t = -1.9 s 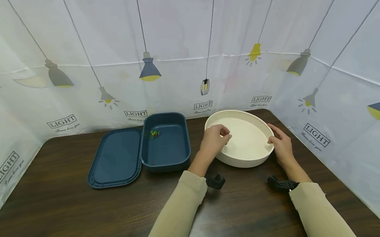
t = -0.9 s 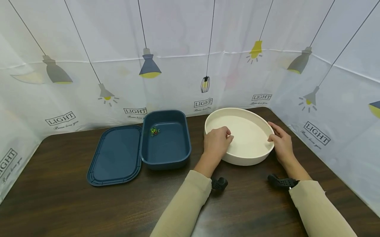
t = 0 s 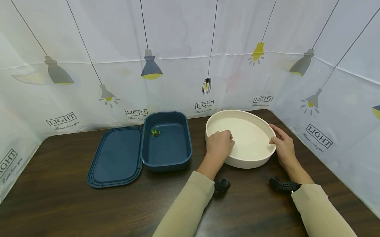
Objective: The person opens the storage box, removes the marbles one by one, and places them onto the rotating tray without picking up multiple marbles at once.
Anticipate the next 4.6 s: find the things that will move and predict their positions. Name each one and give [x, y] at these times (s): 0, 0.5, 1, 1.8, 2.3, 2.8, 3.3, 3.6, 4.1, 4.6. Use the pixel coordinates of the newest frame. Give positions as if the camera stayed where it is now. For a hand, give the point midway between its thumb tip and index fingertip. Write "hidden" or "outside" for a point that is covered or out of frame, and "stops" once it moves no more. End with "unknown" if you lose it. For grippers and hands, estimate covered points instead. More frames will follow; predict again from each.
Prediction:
left hand: [236, 139] [236, 139] [237, 135] [183, 117] [167, 124] [165, 126] [166, 127] [167, 130] [168, 131] [180, 121]

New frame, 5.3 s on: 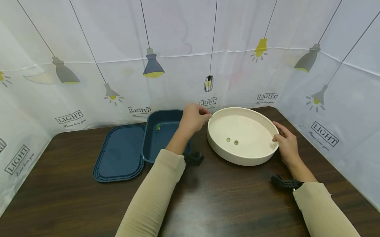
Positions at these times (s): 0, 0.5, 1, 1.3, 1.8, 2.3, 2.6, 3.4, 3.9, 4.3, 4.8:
yellow-green glass marble: [210, 115] [227, 124] [232, 131] [232, 132] [232, 133] [232, 134] [232, 134] [244, 143] [251, 149] stops
left hand: [215, 116] [231, 124] [236, 131] stops

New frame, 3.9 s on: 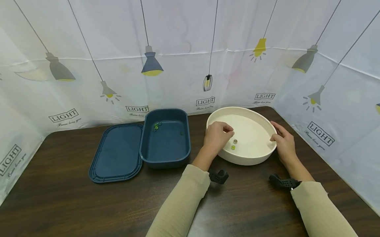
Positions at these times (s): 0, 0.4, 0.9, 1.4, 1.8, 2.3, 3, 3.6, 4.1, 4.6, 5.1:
pale green glass marble: [181, 133] [181, 133] hidden hidden hidden hidden [184, 133] [197, 117] [228, 120] [230, 126] [227, 127]
left hand: [236, 131] [230, 124] [205, 116] [190, 121] [187, 123] [187, 130] [188, 132] [200, 117] [228, 120] [232, 126] [232, 128]

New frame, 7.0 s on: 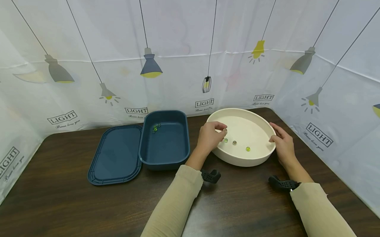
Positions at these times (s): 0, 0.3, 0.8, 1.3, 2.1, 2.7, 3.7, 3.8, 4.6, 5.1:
pale green glass marble: [226, 129] [225, 129] [248, 151] stops
left hand: [230, 129] [230, 129] [228, 129] [235, 125] [187, 136] [186, 145] [190, 155] [191, 155] [191, 155] [189, 153]

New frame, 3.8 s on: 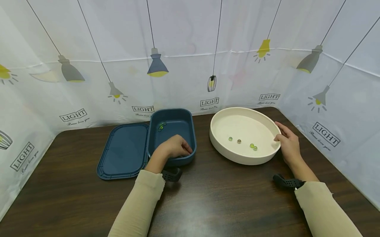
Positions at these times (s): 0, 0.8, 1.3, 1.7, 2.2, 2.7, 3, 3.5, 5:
red glass marble: hidden hidden hidden hidden hidden [186, 144] [186, 144] [188, 140] [200, 129]
left hand: [195, 153] [196, 153] [193, 150] [190, 153] [183, 148] [184, 150] [187, 146] [196, 142] [206, 129]

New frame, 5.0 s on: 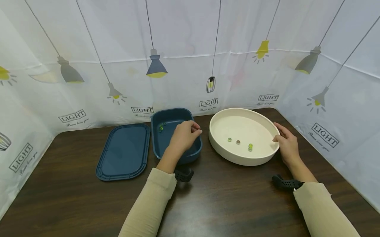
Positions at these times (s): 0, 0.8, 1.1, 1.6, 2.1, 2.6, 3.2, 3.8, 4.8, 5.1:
red glass marble: [200, 130] [226, 130] [227, 133] [229, 138] [229, 139] [229, 140] [245, 141] [269, 142] stops
left hand: [205, 130] [231, 130] [232, 134] [233, 138] [232, 140] [233, 141] [233, 136] [200, 125] [175, 132] [171, 123]

